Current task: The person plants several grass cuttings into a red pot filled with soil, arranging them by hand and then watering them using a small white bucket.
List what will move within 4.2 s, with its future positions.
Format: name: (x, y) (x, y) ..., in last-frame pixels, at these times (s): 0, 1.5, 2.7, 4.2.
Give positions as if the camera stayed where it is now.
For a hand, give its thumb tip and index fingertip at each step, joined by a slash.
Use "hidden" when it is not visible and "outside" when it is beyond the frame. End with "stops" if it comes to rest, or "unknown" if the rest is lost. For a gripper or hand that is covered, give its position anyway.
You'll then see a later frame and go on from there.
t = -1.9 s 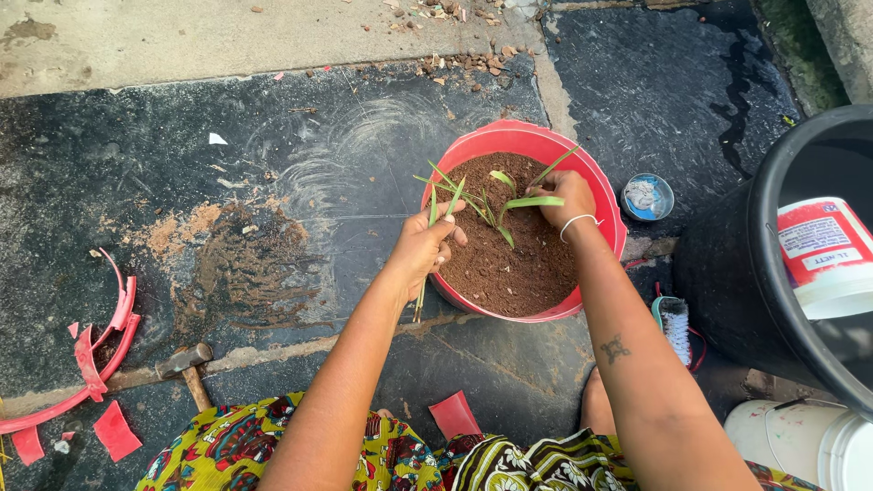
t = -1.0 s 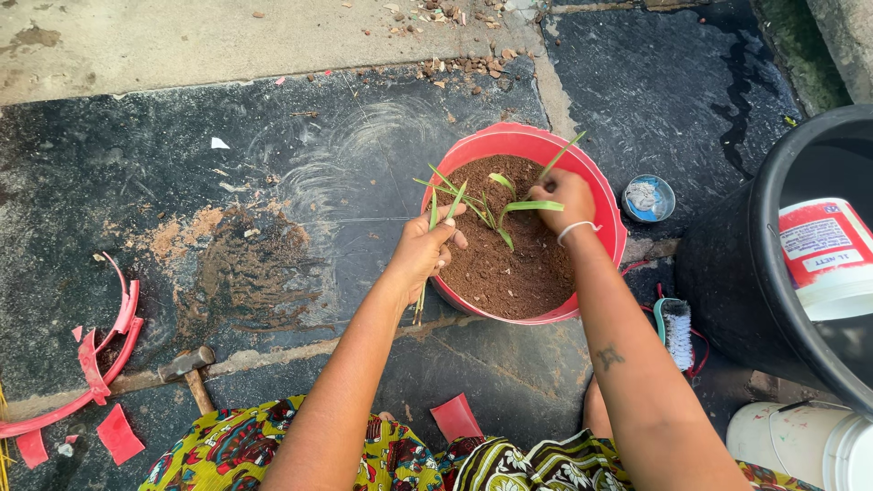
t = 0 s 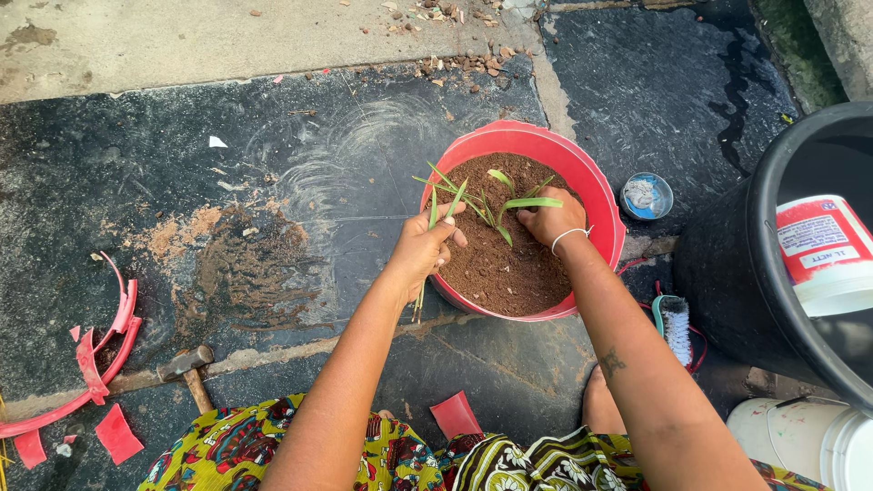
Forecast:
bunch of thin grass cuttings: (431, 240) (430, 240) (429, 240) (464, 238)
left hand: (451, 220)/(464, 204) (451, 221)/(463, 206) (451, 225)/(462, 207) (468, 215)/(488, 214)
right hand: (523, 217)/(526, 204) (518, 215)/(524, 199) (513, 212)/(519, 203) (506, 297)/(501, 275)

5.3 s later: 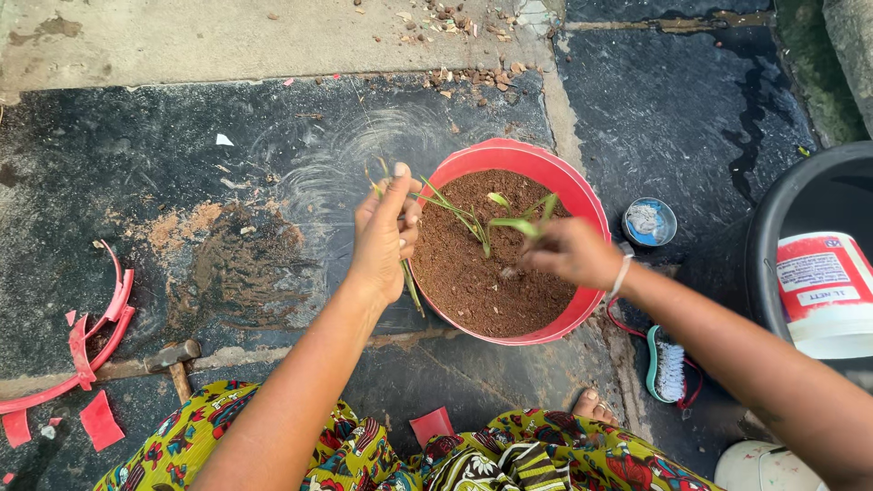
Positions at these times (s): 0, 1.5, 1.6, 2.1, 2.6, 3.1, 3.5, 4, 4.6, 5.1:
bunch of thin grass cuttings: (398, 243) (384, 238) (387, 236) (393, 249) (428, 247) (425, 245) (407, 245) (406, 239) (409, 242) (425, 235)
left hand: (395, 167)/(415, 194) (412, 198)/(411, 216) (415, 197)/(413, 213) (403, 202)/(416, 202) (425, 196)/(457, 197) (419, 192)/(441, 183) (398, 189)/(418, 185) (401, 191)/(425, 187) (398, 185)/(425, 180) (414, 177)/(449, 161)
right hand: (528, 262)/(527, 256) (493, 295)/(465, 284) (493, 297)/(462, 288) (502, 291)/(497, 281) (460, 294)/(457, 276) (468, 262)/(468, 260) (472, 277)/(464, 270) (468, 284)/(464, 276) (462, 268)/(443, 233) (442, 267)/(440, 257)

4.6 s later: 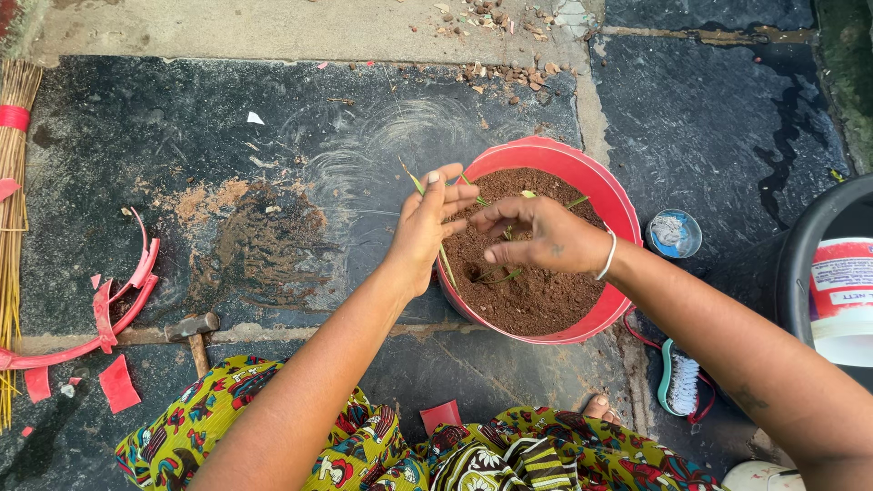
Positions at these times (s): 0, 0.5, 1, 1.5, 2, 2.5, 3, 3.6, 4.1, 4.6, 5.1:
bunch of thin grass cuttings: (438, 232) (457, 225) (482, 246) (476, 249) (471, 251) (488, 262) stops
left hand: (433, 174)/(458, 172) (453, 166)/(486, 153) (502, 205)/(483, 174) (510, 248)/(486, 191) (485, 284)/(476, 219) (478, 291)/(472, 251) (486, 291)/(475, 275) (476, 282)/(473, 270) (483, 280)/(477, 265) (478, 274)/(477, 271) (474, 278)/(474, 275)
right hand: (491, 262)/(474, 225) (470, 259)/(468, 249) (491, 265)/(497, 255) (484, 278)/(476, 260) (496, 268)/(486, 251) (527, 294)/(523, 264) (484, 282)/(476, 279) (486, 259)/(457, 236) (512, 255)/(487, 239) (522, 275)/(499, 279) (492, 254)/(460, 231)

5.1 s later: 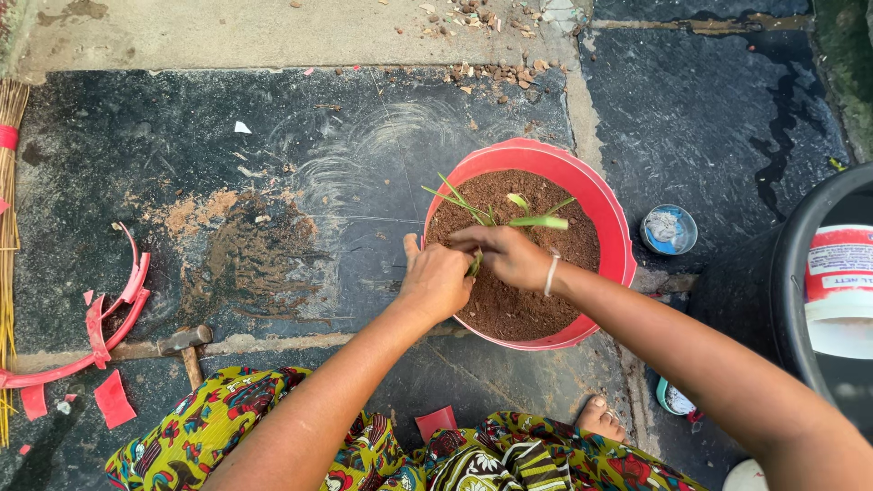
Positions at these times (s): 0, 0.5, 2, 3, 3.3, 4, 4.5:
bunch of thin grass cuttings: (475, 265) (482, 271) (475, 286) (477, 274) stops
large long-leaved grass cutting: (496, 224) (496, 224) (496, 224) (496, 224) (496, 224) (511, 241) (508, 244)
left hand: (466, 283)/(466, 280) (465, 280)/(471, 276) (444, 247)/(416, 207) (436, 256)/(418, 206) stops
right hand: (483, 258)/(450, 237) (471, 233)/(463, 261) (481, 295)/(465, 281) (553, 297)/(553, 287) (515, 259)/(515, 239) (511, 254)/(509, 243) (515, 252)/(507, 243)

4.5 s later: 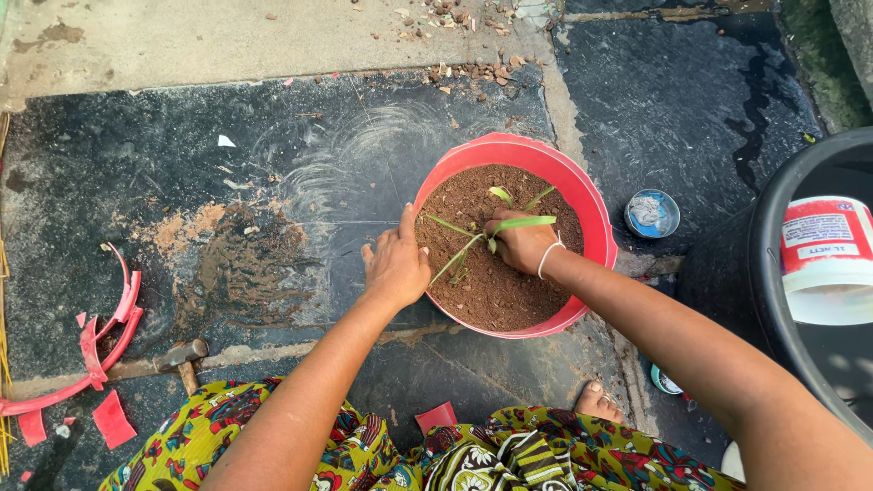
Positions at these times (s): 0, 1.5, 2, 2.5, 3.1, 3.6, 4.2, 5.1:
left hand: (422, 254)/(402, 204) (422, 258)/(404, 206) (422, 256)/(404, 204) (419, 257)/(400, 205) (420, 258)/(402, 205) (417, 259)/(400, 205) (420, 259)/(402, 205) (456, 195)/(464, 180)
right hand: (499, 244)/(490, 235) (505, 285)/(489, 282) (488, 268)/(473, 248) (482, 268)/(476, 257) (536, 227)/(523, 218) (523, 261)/(502, 251) (489, 249)/(490, 241) (502, 248)/(492, 237)

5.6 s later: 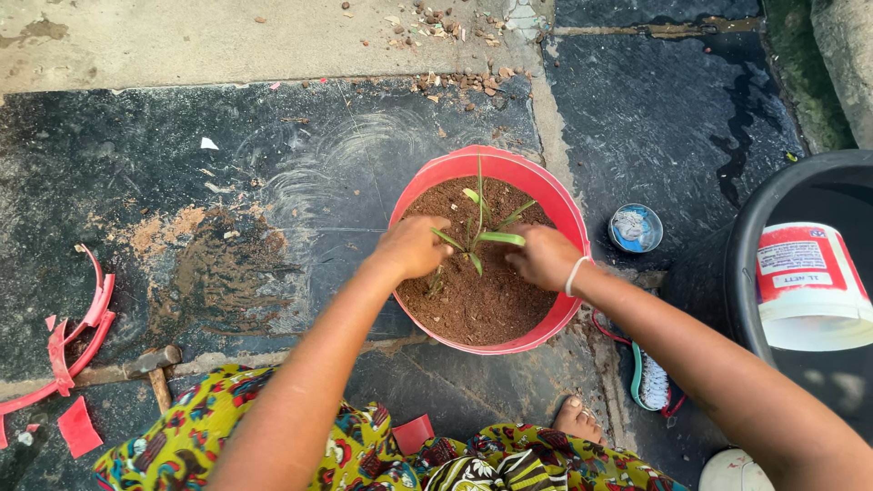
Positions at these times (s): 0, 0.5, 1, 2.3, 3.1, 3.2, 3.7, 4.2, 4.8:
left hand: (446, 248)/(447, 223) (481, 266)/(479, 251) (463, 261)/(463, 257) (471, 245)/(468, 237) (428, 258)/(433, 195) (412, 261)/(419, 202) (392, 251)/(379, 229) (401, 243)/(394, 222) (401, 242)/(391, 221)
right hand: (512, 260)/(501, 243) (531, 262)/(512, 255) (534, 219)/(508, 197) (496, 327)/(469, 332) (511, 260)/(495, 248) (500, 269)/(492, 256) (468, 300)/(446, 296) (422, 268)/(409, 271) (444, 218)/(448, 193)

